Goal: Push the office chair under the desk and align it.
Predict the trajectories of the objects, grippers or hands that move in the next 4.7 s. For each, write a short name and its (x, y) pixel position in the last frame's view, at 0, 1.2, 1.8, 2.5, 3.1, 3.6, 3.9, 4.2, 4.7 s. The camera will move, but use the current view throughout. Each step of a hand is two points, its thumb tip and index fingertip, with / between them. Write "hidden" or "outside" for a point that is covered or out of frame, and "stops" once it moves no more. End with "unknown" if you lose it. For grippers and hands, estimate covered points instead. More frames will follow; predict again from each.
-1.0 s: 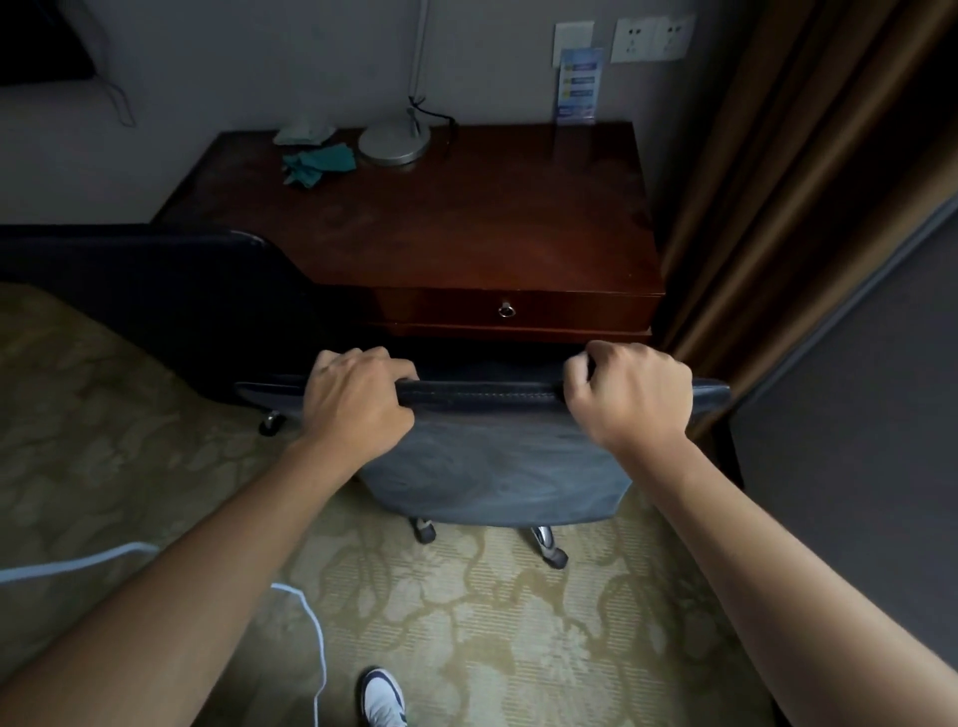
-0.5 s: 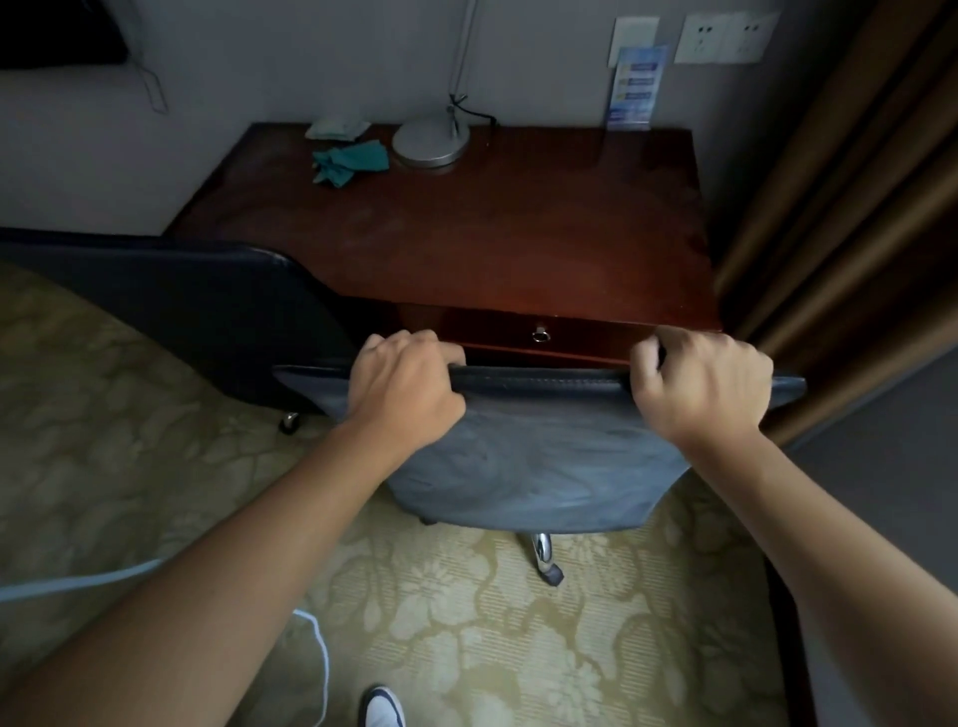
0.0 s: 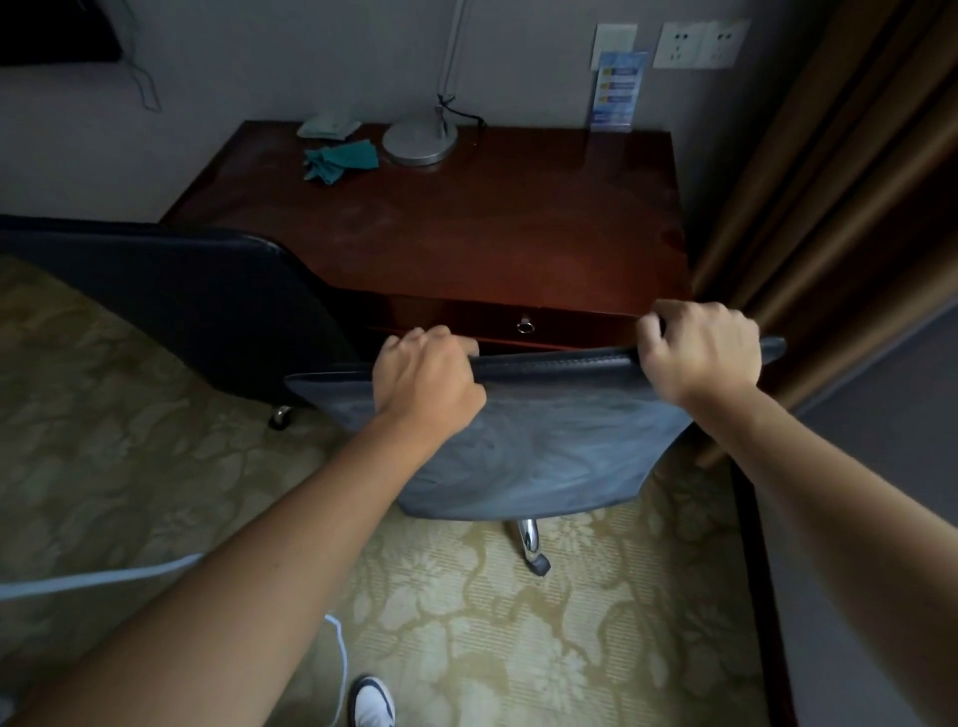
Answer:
office chair with gray-black backrest: (536, 435) (483, 510) (503, 437) (511, 407) (506, 375) (490, 463) (478, 512) (480, 485) (490, 414)
left hand: (461, 377)/(477, 356) (404, 433)/(435, 401) (434, 379)/(468, 353) (447, 352)/(467, 318) (446, 320)/(463, 288) (433, 418)/(458, 386) (436, 478)/(440, 434) (442, 441)/(445, 402) (455, 371)/(458, 336)
right hand: (655, 310)/(664, 344) (614, 413)/(624, 457) (639, 333)/(645, 377) (637, 287)/(643, 329) (636, 237)/(640, 279) (636, 376)/(643, 410) (621, 454)/(632, 492) (628, 402)/(636, 442) (633, 322)/(635, 356)

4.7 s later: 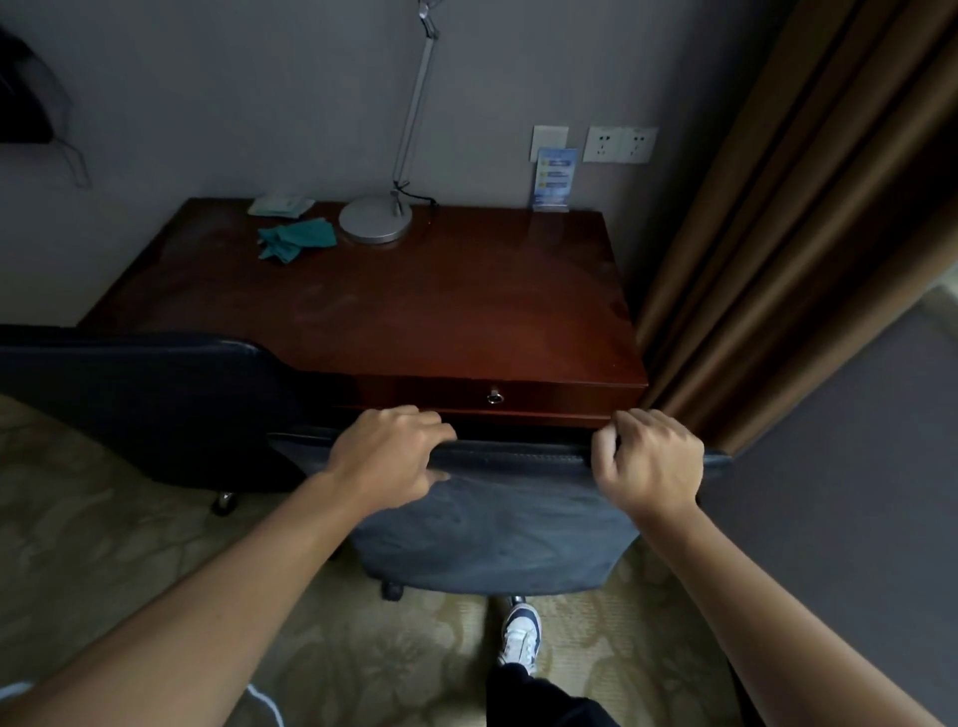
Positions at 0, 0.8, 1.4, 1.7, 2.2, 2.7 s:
office chair with gray-black backrest: (497, 516) (506, 436) (515, 389) (524, 385) (533, 392) (515, 415)
left hand: (457, 473)/(456, 436) (473, 399)/(470, 373) (482, 354)/(479, 326) (481, 354)/(474, 332) (477, 364)/(468, 343) (490, 388)/(479, 358)
right hand: (621, 420)/(627, 452) (616, 347)/(620, 373) (616, 305)/(617, 330) (614, 305)/(617, 331) (609, 314)/(613, 341) (601, 337)/(608, 354)

